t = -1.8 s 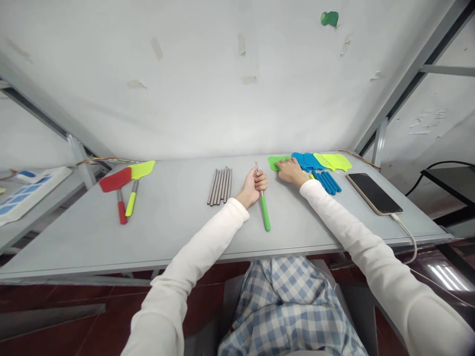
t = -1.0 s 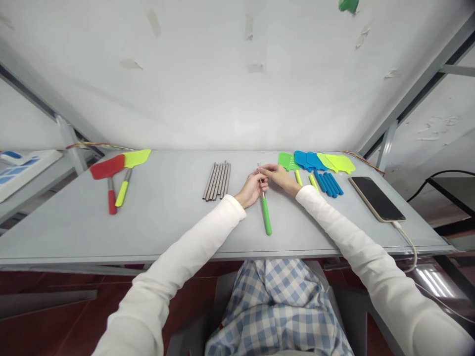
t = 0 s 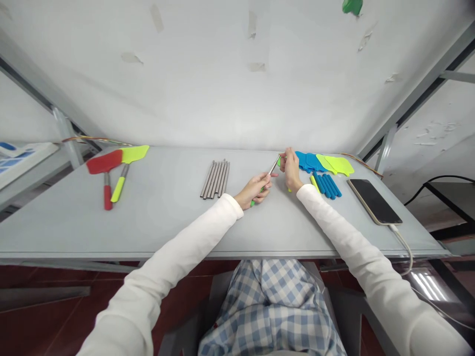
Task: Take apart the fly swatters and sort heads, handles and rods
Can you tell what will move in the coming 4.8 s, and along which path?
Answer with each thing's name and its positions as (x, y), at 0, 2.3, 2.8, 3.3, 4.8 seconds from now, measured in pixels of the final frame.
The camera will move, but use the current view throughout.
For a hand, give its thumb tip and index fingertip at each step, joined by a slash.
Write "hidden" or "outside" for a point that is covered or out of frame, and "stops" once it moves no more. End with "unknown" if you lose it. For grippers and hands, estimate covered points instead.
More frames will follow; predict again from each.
green swatter handle: (258, 197) (266, 189) (289, 195) (319, 203) (319, 203)
metal rod: (275, 165) (304, 163) (299, 158) (287, 166) (229, 180)
yellow swatter handle: (289, 189) (289, 189) (305, 187) hidden hidden
left hand: (275, 176)/(280, 176) (269, 187)/(270, 183) (303, 194)/(308, 181) (268, 185)/(276, 187) (165, 167)/(161, 162)
right hand: (290, 143)/(286, 157) (323, 125)/(334, 137) (316, 123)/(325, 133) (291, 142)/(292, 142) (299, 170)/(298, 164)

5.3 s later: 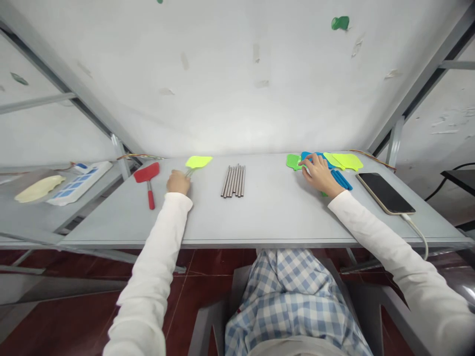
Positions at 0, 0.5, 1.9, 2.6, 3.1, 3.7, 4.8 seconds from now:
yellow swatter head: (224, 164) (302, 161) (298, 167) (297, 186) (300, 156) (285, 161) (296, 159)
yellow swatter handle: (188, 189) (229, 183) (231, 195) (231, 190) (227, 190) (222, 190) (231, 195)
metal rod: hidden (269, 172) (262, 182) (263, 187) (267, 175) (254, 176) (263, 178)
right hand: (303, 168)/(300, 164) (309, 159)/(313, 144) (298, 187)/(290, 175) (291, 190)/(285, 175) (296, 170)/(289, 169) (296, 173)/(289, 170) (293, 172)/(287, 174)

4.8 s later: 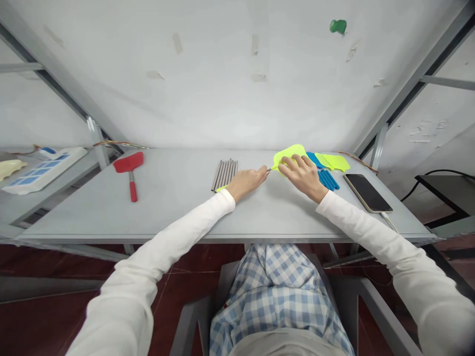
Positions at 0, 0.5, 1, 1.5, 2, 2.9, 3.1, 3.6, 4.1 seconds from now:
yellow swatter head: (289, 156) (290, 144) (277, 146) (299, 113) (337, 147) (343, 163) stops
yellow swatter handle: (222, 189) (253, 218) (264, 217) (268, 246) (257, 230) (275, 215) (267, 199) (271, 174) (267, 177)
metal rod: (256, 174) (274, 183) (270, 180) (272, 193) (258, 188) (274, 176) (274, 162) (288, 159) (285, 159)
left hand: (268, 176)/(262, 175) (281, 170)/(273, 183) (279, 160)/(276, 167) (275, 157)/(269, 174) (259, 170)/(255, 178) (270, 162)/(277, 164) (267, 164)/(274, 168) (268, 181)/(269, 186) (268, 182)/(262, 184)
right hand: (286, 170)/(279, 171) (288, 154)/(286, 160) (277, 154)/(264, 149) (298, 128)/(286, 117) (338, 149)/(327, 148) (274, 158)/(272, 170) (275, 142)/(274, 155) (299, 142)/(292, 150) (283, 147)/(285, 157)

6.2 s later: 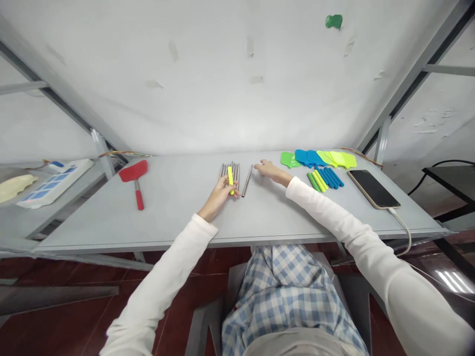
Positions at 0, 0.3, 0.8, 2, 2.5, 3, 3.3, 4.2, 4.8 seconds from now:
yellow swatter handle: (231, 180) (243, 178) (266, 180) (309, 181) stops
red swatter head: (133, 171) (133, 171) (133, 171) (133, 171) (190, 154) (300, 165) (298, 168) (289, 165) (295, 172)
red swatter handle: (140, 200) (140, 200) (140, 200) (140, 200) (155, 191) (233, 169) (238, 186) (229, 185) (231, 185)
metal rod: (137, 184) (137, 184) (137, 184) hidden (175, 170) (264, 167) (265, 179) (257, 178) (261, 180)
left hand: (236, 186)/(236, 177) (245, 185)/(240, 167) (269, 192)/(268, 174) (153, 183)/(138, 181) (172, 173)/(167, 172) (250, 175)/(260, 167) (275, 181)/(270, 177) (266, 177)/(259, 179) (270, 181)/(265, 182)
right hand: (253, 167)/(255, 166) (267, 180)/(264, 173) (272, 176)/(264, 177) (302, 169)/(301, 170) (294, 177)/(292, 178) (312, 154)/(304, 150) (305, 161)/(304, 151) (311, 159)/(303, 153) (294, 179)/(296, 176)

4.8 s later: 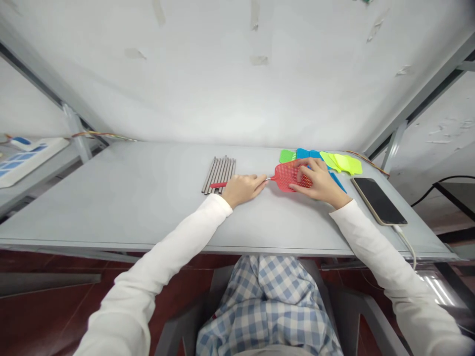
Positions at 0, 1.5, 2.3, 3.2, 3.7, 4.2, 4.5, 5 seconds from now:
red swatter head: (294, 175) (319, 152) (310, 153) hidden hidden hidden hidden hidden
red swatter handle: (218, 185) (216, 192) hidden (194, 280) (215, 260) (274, 201) (284, 194) (268, 179)
metal rod: (255, 181) (267, 174) (272, 174) (225, 212) (238, 197) (262, 143) (259, 140) (294, 137)
left hand: (266, 183)/(259, 183) (266, 180)/(265, 180) (290, 171)/(283, 182) (263, 172)/(255, 186) (259, 170)/(249, 187) (254, 124)/(258, 139) (247, 118)/(253, 136) (273, 183)/(273, 184)
right hand: (292, 183)/(295, 179) (293, 166)/(294, 164) (286, 170)/(286, 167) unknown

